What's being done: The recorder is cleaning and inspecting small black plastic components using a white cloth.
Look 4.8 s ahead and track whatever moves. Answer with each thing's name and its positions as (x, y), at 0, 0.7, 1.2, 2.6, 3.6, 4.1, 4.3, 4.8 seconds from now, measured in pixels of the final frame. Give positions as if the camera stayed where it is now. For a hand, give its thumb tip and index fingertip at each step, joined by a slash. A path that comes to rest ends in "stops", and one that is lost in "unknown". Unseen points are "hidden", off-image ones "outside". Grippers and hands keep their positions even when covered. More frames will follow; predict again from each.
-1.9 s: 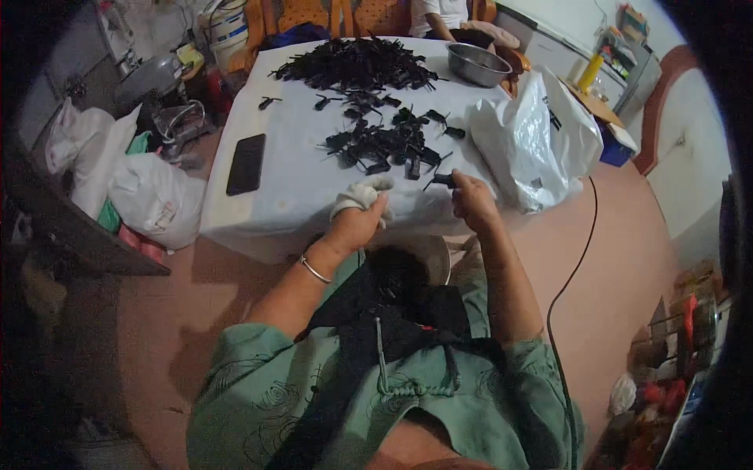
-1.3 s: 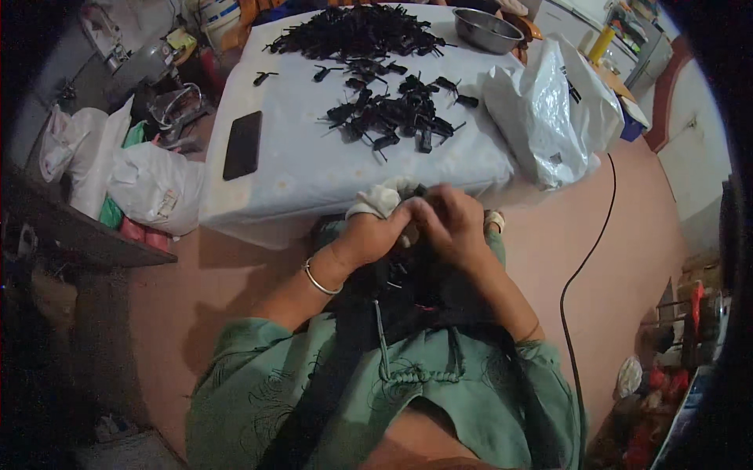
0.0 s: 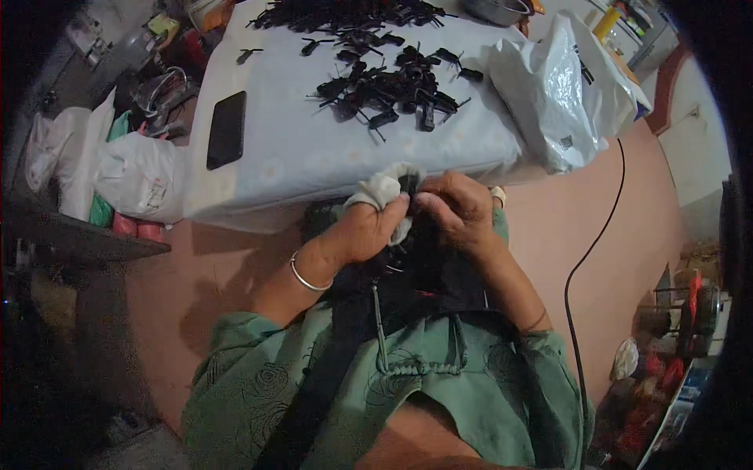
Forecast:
white cloth: (382, 190) (386, 190) (377, 178) (374, 186) (376, 181) (375, 197) (341, 166) (370, 162)
small black plastic component: (425, 119) (425, 119) (436, 117) (404, 170) (401, 166) hidden hidden hidden
small black plastic component: (382, 119) (382, 119) (382, 119) (382, 119) (382, 119) (382, 119) (384, 119) (410, 151)
left hand: (405, 196)/(413, 174) (414, 203)/(414, 190) (412, 180)/(412, 171) (406, 184)/(405, 175) (403, 186)/(406, 169) (408, 207)/(406, 193) (375, 166)/(378, 157) (401, 168)/(404, 155)
right hand: (419, 195)/(422, 192) (415, 182)/(417, 193) (429, 129)/(445, 127) (406, 170)/(397, 185) (406, 178)/(412, 190) (415, 158)/(431, 164) (391, 152)/(396, 142) (406, 155)/(413, 167)

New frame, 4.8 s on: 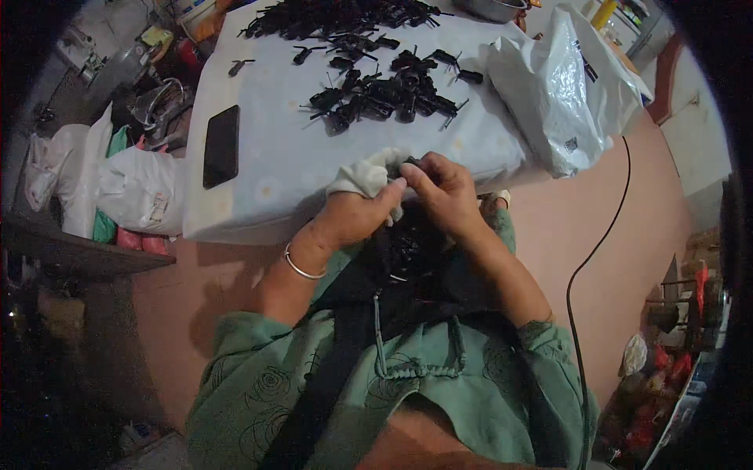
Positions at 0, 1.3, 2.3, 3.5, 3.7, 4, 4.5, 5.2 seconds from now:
white cloth: (367, 177) (378, 181) (371, 180) (373, 186) (357, 166) (368, 176) (379, 185) (372, 192)
small black plastic component: (446, 107) (446, 107) (448, 138) (402, 168) (382, 154) (393, 165) (404, 174) (395, 178)
left hand: (400, 183)/(403, 168) (408, 190)/(412, 169) (405, 180)/(404, 166) (403, 183)/(404, 173) (389, 168)/(387, 153) (396, 180)/(397, 155) (407, 191)/(409, 176) (402, 200)/(402, 186)
right hand: (405, 168)/(413, 179) (417, 181)/(420, 192) (454, 141)/(452, 136) (402, 170)/(398, 185) (421, 172)/(418, 181) (415, 189)/(413, 188) (406, 182)/(415, 196) (404, 181)/(408, 195)

